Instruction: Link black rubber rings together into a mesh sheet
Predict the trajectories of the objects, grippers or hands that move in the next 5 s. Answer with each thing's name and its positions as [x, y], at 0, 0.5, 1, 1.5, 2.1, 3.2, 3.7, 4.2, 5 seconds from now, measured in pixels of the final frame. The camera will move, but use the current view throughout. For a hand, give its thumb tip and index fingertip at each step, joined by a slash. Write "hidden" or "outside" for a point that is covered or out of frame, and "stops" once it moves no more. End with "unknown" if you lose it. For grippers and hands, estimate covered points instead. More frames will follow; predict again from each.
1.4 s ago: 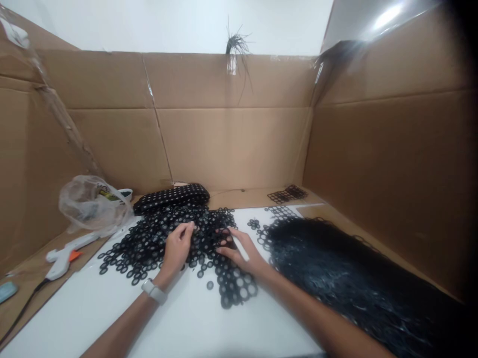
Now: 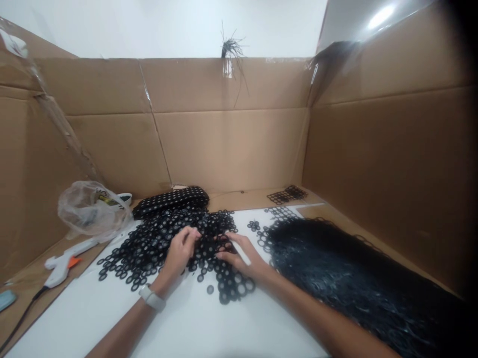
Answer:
black rubber ring mesh sheet: [229, 263] [228, 261] [227, 262] [231, 261] [231, 257] [232, 252] [229, 250] [228, 246] [224, 247]
white pen-like tool: [241, 253] [239, 256] [238, 259] [242, 251] [245, 245] [245, 243] [244, 245] [243, 244] [242, 252]
left hand: [196, 229]/[202, 238] [213, 249]/[216, 244] [211, 250]/[216, 248] [185, 229]/[186, 232] [213, 248]/[217, 241] [192, 231]/[193, 227] [213, 245]/[216, 237] [210, 242]/[214, 236] [211, 251]/[215, 250]
right hand: [217, 253]/[216, 243] [219, 251]/[217, 242] [220, 251]/[215, 245] [220, 250]/[220, 242] [220, 251]/[223, 238] [221, 244]/[226, 235] [220, 244]/[225, 235] [218, 249]/[226, 237] [214, 252]/[221, 247]

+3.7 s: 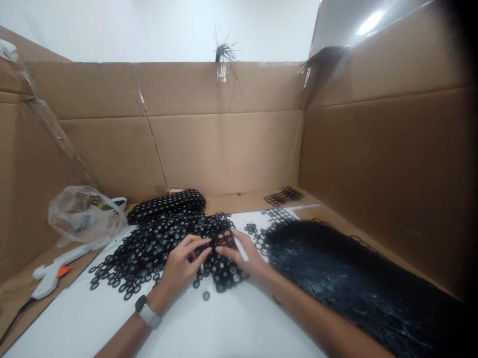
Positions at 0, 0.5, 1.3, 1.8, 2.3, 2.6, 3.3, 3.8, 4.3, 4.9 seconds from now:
black rubber ring mesh sheet: [225, 255] [223, 251] [220, 252] [220, 248] [223, 244] [226, 244] [222, 242] [220, 245] [221, 242] [222, 239]
left hand: [209, 250]/[212, 242] [206, 247]/[210, 240] [206, 255]/[211, 255] [197, 244]/[201, 247] [171, 228]/[178, 229] [186, 234]/[189, 230] [210, 252]/[213, 245] [202, 247]/[205, 247] [203, 247]/[205, 240] [209, 250]/[213, 241]
right hand: [215, 249]/[220, 240] [214, 254]/[222, 241] [210, 257]/[216, 252] [215, 250]/[224, 250] [214, 253]/[230, 249] [220, 255]/[225, 244] [216, 253]/[218, 245] [212, 253]/[217, 253] unknown

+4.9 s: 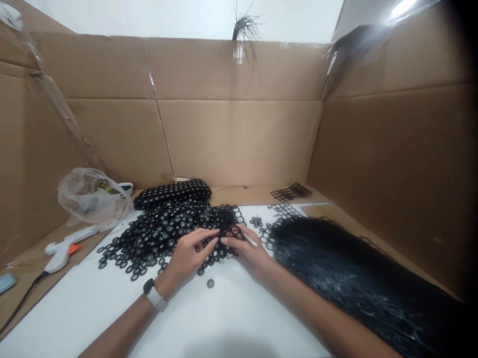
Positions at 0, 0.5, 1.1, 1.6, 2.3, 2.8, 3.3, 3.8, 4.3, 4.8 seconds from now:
black rubber ring mesh sheet: [229, 230] [227, 231] [233, 224] [229, 220] [227, 225] [229, 224] [228, 228] stops
left hand: [215, 240]/[220, 232] [213, 242]/[217, 239] [197, 228]/[197, 227] [217, 242]/[219, 230] [206, 229]/[209, 235] [207, 232]/[208, 224] [216, 241]/[221, 233] [215, 241]/[222, 236] [218, 245]/[223, 236] [216, 242]/[222, 240]
right hand: [224, 240]/[233, 230] [220, 244]/[228, 240] [228, 233]/[235, 229] [224, 240]/[231, 232] [223, 241]/[233, 234] [226, 235]/[233, 230] [222, 244]/[230, 238] [220, 247]/[228, 240] stops

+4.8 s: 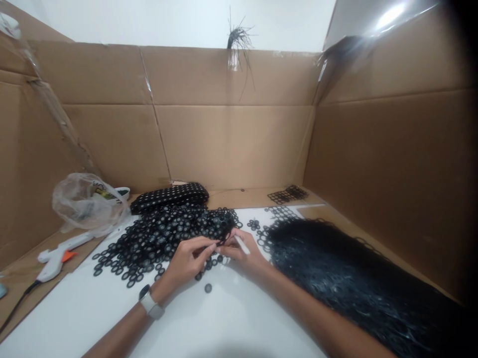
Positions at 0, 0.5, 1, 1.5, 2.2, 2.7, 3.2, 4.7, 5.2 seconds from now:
black rubber ring mesh sheet: [223, 233] [224, 233] [226, 234] [224, 230] [221, 228] [237, 259] [249, 274] [257, 284] [259, 285]
white pen-like tool: [242, 245] [243, 242] [243, 249] [247, 247] [252, 235] hidden hidden [247, 241] [245, 246]
left hand: [213, 246]/[219, 244] [212, 239]/[217, 240] [176, 217]/[181, 217] [207, 250]/[214, 228] [199, 234]/[204, 225] [210, 263]/[228, 251] [225, 292]/[246, 281] [214, 241]/[214, 236] [211, 246]/[215, 246]
right hand: [216, 250]/[225, 245] [217, 250]/[226, 244] [220, 254]/[229, 248] [220, 246]/[236, 246] [235, 227]/[242, 233] unknown

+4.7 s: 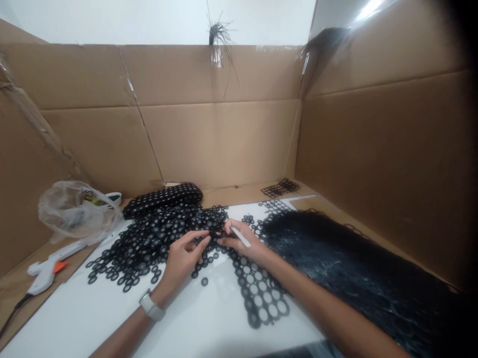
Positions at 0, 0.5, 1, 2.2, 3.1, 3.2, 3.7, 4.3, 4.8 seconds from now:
white pen-like tool: [240, 237] [240, 241] [243, 233] [236, 244] [237, 235] [236, 239] [234, 246] [237, 243] [240, 230]
left hand: [208, 239]/[209, 234] [206, 244]/[210, 244] [179, 226]/[180, 226] [205, 248]/[205, 251] [210, 245]/[214, 236] [209, 244]/[213, 237] [206, 247]/[205, 255] [199, 241]/[201, 244] [198, 236]/[201, 230]
right hand: [219, 242]/[228, 235] [219, 247]/[226, 240] [220, 238]/[232, 231] [214, 251]/[226, 242] [216, 246]/[231, 233] [215, 246]/[231, 234] [214, 249]/[228, 239] [215, 247]/[230, 239] [219, 238]/[227, 230]

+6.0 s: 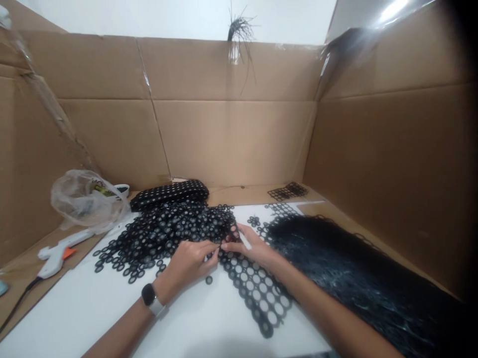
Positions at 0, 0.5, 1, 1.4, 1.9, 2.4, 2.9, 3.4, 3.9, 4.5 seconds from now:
black rubber ring mesh sheet: [252, 278] [254, 280] [253, 277] [252, 276] [245, 267] [247, 268] [246, 266] [247, 264] [242, 264] [239, 265]
left hand: [216, 250]/[218, 255] [189, 223]/[192, 222] [220, 252]/[223, 240] [220, 252]/[221, 242] [214, 241]/[214, 235] [217, 242]/[219, 238] [210, 232]/[211, 242] [185, 217]/[185, 213] [216, 244]/[221, 235] [206, 233]/[208, 237]
right hand: [220, 248]/[230, 238] [225, 245]/[236, 233] [225, 241]/[235, 232] [226, 237]/[232, 233] [223, 242]/[228, 233] [221, 247]/[224, 238] [218, 248]/[221, 240] [223, 241]/[225, 232] [224, 244]/[225, 231] [221, 248]/[224, 237]

